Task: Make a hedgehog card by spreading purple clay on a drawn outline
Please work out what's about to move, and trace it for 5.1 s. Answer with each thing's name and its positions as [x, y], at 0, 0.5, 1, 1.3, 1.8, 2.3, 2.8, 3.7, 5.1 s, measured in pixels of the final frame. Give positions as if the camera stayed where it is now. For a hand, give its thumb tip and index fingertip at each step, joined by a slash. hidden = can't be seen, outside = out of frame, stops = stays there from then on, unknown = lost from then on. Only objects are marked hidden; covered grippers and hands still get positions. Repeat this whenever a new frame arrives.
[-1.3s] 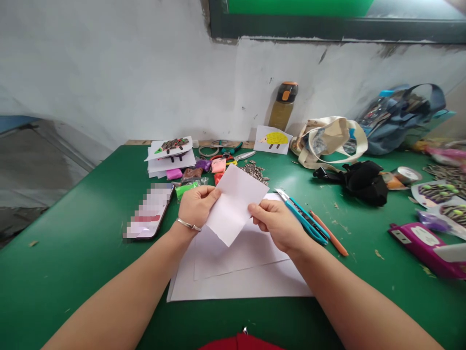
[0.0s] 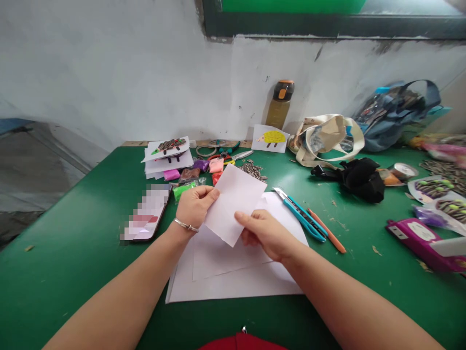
small white paper card: [234, 204] [236, 224] [241, 215] stops
blue utility knife: [301, 216] [301, 216] [301, 216] [301, 217] [289, 200] [282, 207] [279, 212] [277, 223] [277, 206]
left hand: [223, 191]/[220, 197] [229, 204]/[226, 210] [247, 228]/[248, 207] [248, 231]/[252, 211] [248, 233]/[252, 212] [241, 226]/[246, 209] unknown
right hand: [234, 213]/[242, 235] [253, 205]/[260, 213] [251, 204]/[261, 219] [288, 198]/[290, 202] [296, 207]/[293, 206] [291, 211]/[278, 206] [289, 215]/[271, 210] [290, 224]/[269, 220] [285, 209]/[274, 205]

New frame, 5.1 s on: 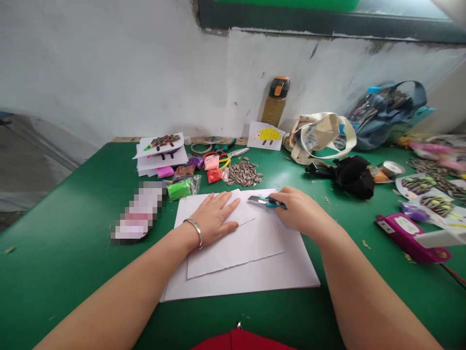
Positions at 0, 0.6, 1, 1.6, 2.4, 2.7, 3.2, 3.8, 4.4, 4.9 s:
blue utility knife: [272, 203] [269, 202] [268, 200] [270, 220] [267, 220] [268, 218] [279, 221] [271, 207] [278, 224] [275, 232]
left hand: [237, 224]/[239, 201] [237, 221]/[238, 204] [236, 216]/[234, 199] [241, 224]/[241, 206] [240, 223]/[238, 188] [239, 222]/[239, 190] [239, 222]/[239, 192] [239, 222]/[240, 191] [240, 221]/[240, 203] [240, 220]/[240, 203]
right hand: [280, 206]/[269, 202] [275, 206]/[266, 202] [270, 204]/[262, 200] [257, 215]/[252, 204] [254, 213]/[247, 199] [257, 213]/[250, 200] [265, 217]/[260, 196] [271, 213]/[254, 205] [275, 228]/[264, 221] [274, 234]/[263, 228]

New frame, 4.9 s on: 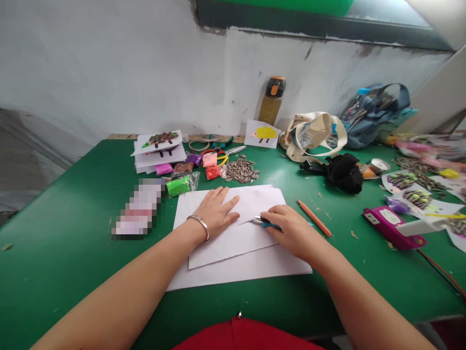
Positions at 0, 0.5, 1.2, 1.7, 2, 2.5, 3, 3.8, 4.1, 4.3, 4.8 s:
blue utility knife: [271, 225] [262, 229] [262, 233] [254, 234] [252, 236] [243, 237] [236, 241] [228, 250] [246, 247] [283, 210] [279, 195]
right hand: [270, 227]/[260, 222] [264, 235]/[255, 227] [263, 236]/[256, 230] [253, 236]/[245, 230] [251, 238]/[242, 233] [241, 240]/[237, 239] [236, 244]/[231, 242] [227, 255]/[221, 250] [254, 253]/[244, 247] [284, 215]/[279, 205] [278, 196]/[274, 194]

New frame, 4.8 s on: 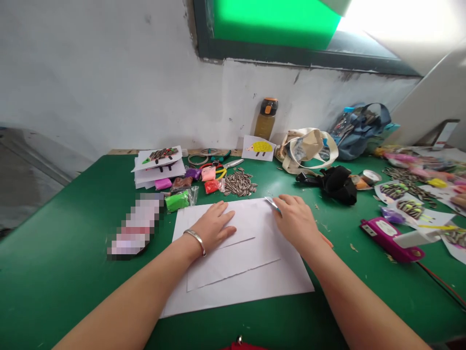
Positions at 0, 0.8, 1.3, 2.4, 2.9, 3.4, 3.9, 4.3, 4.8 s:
small white paper card: [234, 228] [226, 220] [228, 204] [209, 187] [220, 197] [235, 220] [238, 229] stops
blue utility knife: [278, 208] [294, 223] stops
left hand: [234, 228]/[234, 214] [219, 210]/[224, 205] [212, 198]/[192, 177] [194, 191]/[191, 192] [211, 200]/[205, 206] [224, 218]/[217, 221] [239, 236]/[239, 233] [240, 248]/[245, 230] [238, 239]/[243, 224]
right hand: [276, 210]/[272, 207] [239, 211]/[235, 207] [244, 201]/[242, 196] [233, 220]/[225, 219] [243, 226]/[229, 220] [251, 206]/[248, 202] [246, 215]/[239, 202] [261, 202]/[255, 198] [248, 252]/[249, 255]

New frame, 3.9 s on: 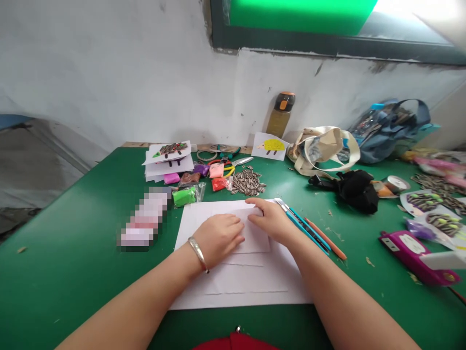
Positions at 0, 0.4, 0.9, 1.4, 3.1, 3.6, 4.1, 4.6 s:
orange pen: [326, 239] [326, 239] [326, 239] [326, 239] hidden [264, 212] [247, 214] [258, 211]
left hand: [244, 238]/[244, 234] [245, 249]/[251, 230] [243, 240]/[249, 225] [243, 242]/[248, 226] [246, 243]/[251, 228] [243, 241]/[252, 229] [242, 242]/[254, 229] [225, 239]/[230, 224]
right hand: [252, 215]/[246, 202] [269, 204]/[263, 199] [252, 255]/[253, 257] [260, 244]/[262, 252] unknown

